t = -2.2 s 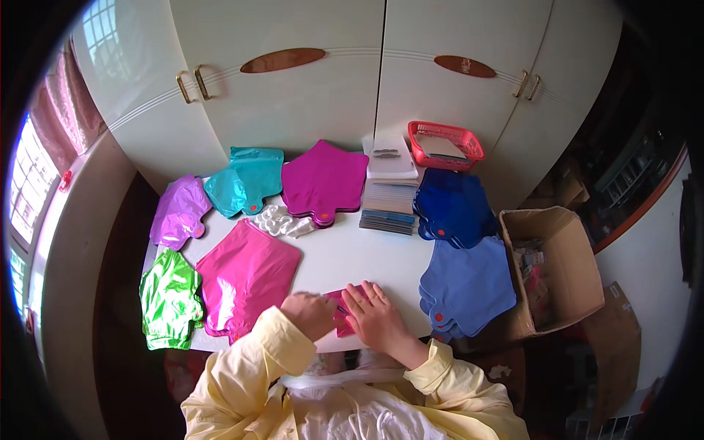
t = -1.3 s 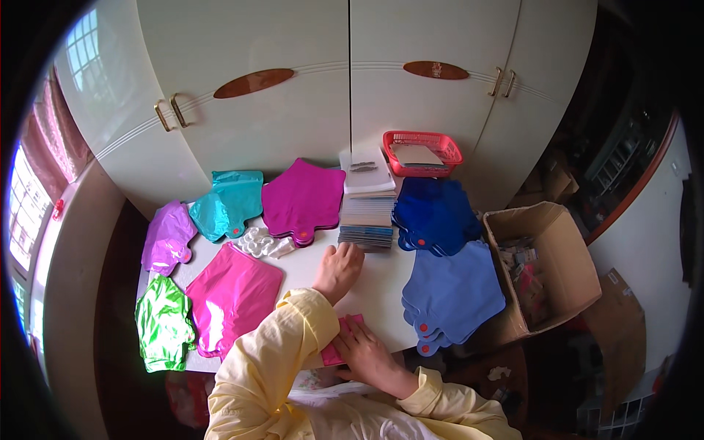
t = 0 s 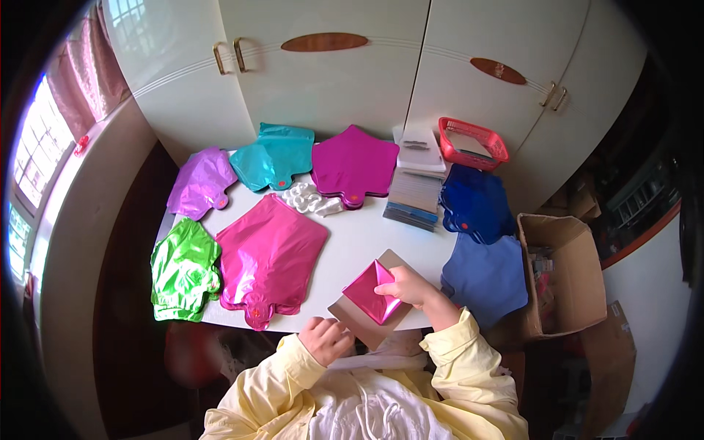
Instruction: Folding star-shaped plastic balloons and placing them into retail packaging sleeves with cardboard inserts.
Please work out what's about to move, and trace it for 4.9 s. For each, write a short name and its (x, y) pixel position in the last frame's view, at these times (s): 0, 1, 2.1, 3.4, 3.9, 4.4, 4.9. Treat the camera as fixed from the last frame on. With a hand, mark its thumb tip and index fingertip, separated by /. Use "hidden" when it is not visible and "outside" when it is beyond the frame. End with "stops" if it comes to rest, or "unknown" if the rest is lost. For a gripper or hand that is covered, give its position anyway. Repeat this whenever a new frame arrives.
folded pink foil balloon: (373, 293) (383, 297) (370, 294) (377, 279) (372, 279) (371, 284) (373, 277)
cardboard insert with blue flap: (376, 298) (391, 290) (383, 285) (376, 269) stops
left hand: (340, 341)/(350, 331) (363, 341)/(377, 324) (361, 351)/(383, 324) (394, 339)/(398, 306) unknown
right hand: (376, 289)/(374, 284) (381, 295)/(380, 291) (363, 291)/(359, 261) (378, 239)/(379, 240) (364, 259)/(366, 259) (349, 251)/(350, 232) (320, 212)/(320, 204)

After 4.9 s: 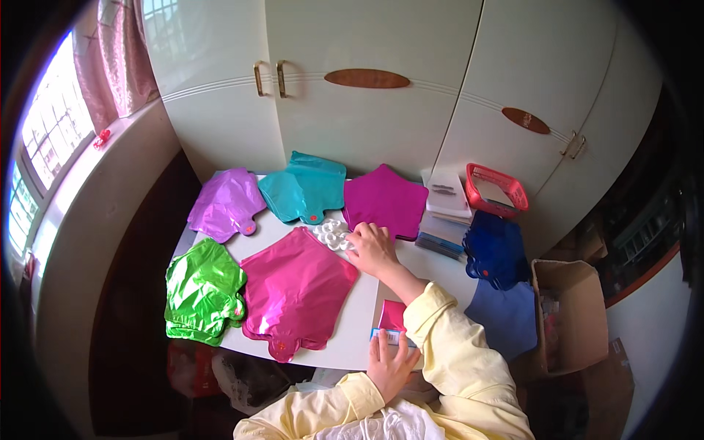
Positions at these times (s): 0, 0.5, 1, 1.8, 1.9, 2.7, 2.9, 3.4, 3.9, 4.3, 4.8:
small white ribbon roll: hidden (371, 246) (404, 282) (406, 291) (408, 289) (412, 288) (404, 299) hidden hidden hidden hidden
right hand: (349, 250)/(350, 242) (369, 250)/(373, 250) (409, 283)/(410, 280) (410, 287)/(403, 285) (411, 285)/(403, 279) (405, 300)/(409, 281) (405, 306)/(406, 298) (404, 308)/(399, 298) (401, 317)/(395, 315) (404, 309)/(403, 311) (401, 311)/(401, 308)

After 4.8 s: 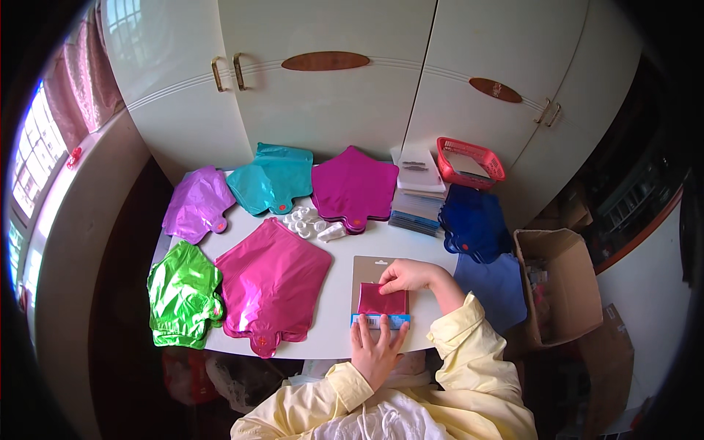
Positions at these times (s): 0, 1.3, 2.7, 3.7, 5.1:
folded pink foil balloon: (383, 299) (381, 298) (380, 298) (376, 301) (370, 312)
clear plastic sleeve: hidden hidden hidden (421, 204) (418, 252)
left hand: (400, 357)/(406, 324) (387, 327)/(393, 313) (384, 327)/(392, 314) (379, 327)/(389, 313) (367, 338)/(380, 327)
right hand: (380, 294)/(381, 291) (364, 245)/(360, 224) (338, 229)/(342, 231) (411, 241)/(413, 240) (412, 276)/(412, 276)

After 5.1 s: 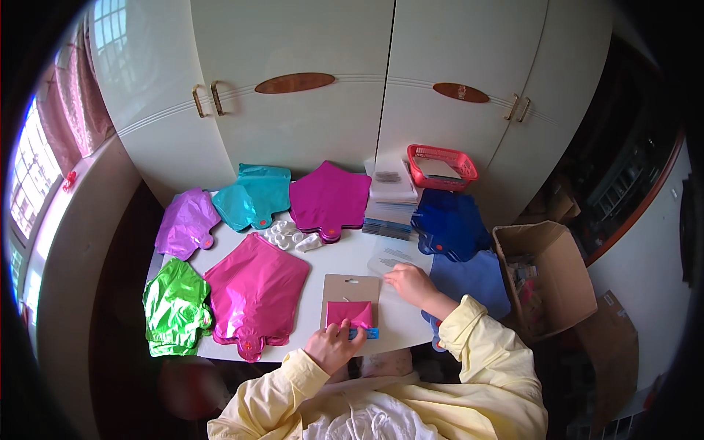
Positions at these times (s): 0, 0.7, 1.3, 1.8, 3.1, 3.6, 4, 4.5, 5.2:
folded pink foil balloon: (349, 315) (364, 321) (367, 322) (366, 321) (365, 323) (370, 316) (370, 316) (365, 306) (362, 303)
cardboard insert with blue flap: (350, 306) (365, 313) (367, 313) (366, 313) (366, 314) (371, 306) (371, 307) (372, 296) (370, 295)
clear plastic sleeve: (394, 256) (373, 264) (371, 264) (371, 264) (369, 267) (379, 266) (382, 267) (379, 267) (375, 273)
left hand: (347, 340)/(358, 328) (358, 347)/(373, 337) (361, 348)/(375, 338) (362, 347)/(377, 338) (364, 349)/(377, 340) (369, 342)/(381, 334) (365, 340)/(379, 333) (367, 330)/(380, 321) (365, 327)/(368, 321)
right hand: (389, 279)/(389, 280) (373, 293)/(374, 293) (371, 307)/(372, 304) (363, 310)/(359, 306) (379, 296)/(381, 296) (381, 297)/(383, 296) (371, 295)/(373, 293) (371, 295)/(372, 294) (378, 294)/(380, 292)

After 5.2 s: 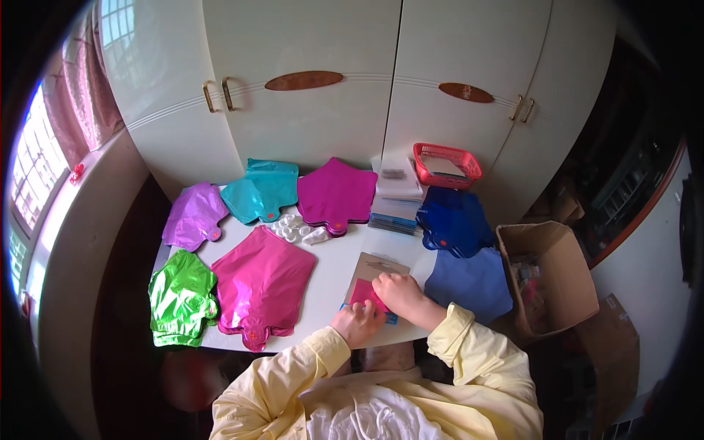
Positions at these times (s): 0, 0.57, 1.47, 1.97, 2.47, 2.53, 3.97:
cardboard insert with blue flap: (375, 288) (376, 280) (372, 278) (370, 279) (369, 283) (369, 283) (357, 282)
clear plastic sleeve: (381, 267) (381, 259) (372, 261) (370, 265) (369, 271) (369, 272) (357, 281)
left hand: (370, 320)/(373, 314) (371, 309)/(378, 303) (363, 318)/(370, 310) (364, 321)/(374, 306) (346, 323)/(349, 316) (345, 321)/(349, 318) (356, 321)/(351, 318)
right hand: (383, 287)/(385, 286) (383, 286)/(385, 286) (392, 313)/(378, 301) (389, 314)/(381, 308) (392, 318)/(381, 314) (390, 318)/(380, 314) (384, 317)/(383, 322)

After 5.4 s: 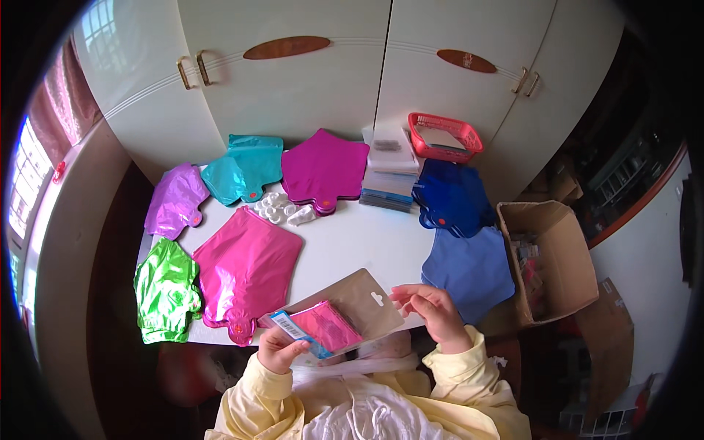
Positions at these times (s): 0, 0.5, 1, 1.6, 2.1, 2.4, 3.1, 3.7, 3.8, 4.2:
folded pink foil balloon: (324, 327) (324, 333) (324, 336) (322, 335) (322, 340) (324, 342) stops
cardboard insert with blue flap: (338, 315) (338, 322) (339, 326) (337, 324) (336, 329) (340, 334) stops
clear plastic sleeve: (338, 315) (338, 322) (339, 326) (337, 324) (336, 329) (340, 334) stops
right hand: (412, 296)/(393, 290) (394, 313)/(389, 312) (394, 322)/(396, 322) (392, 325)/(390, 322) (392, 331)/(390, 326) (392, 344)/(392, 335) (404, 327)/(376, 329) (397, 341)/(388, 337) (400, 340)/(387, 334) (403, 333)/(386, 326)

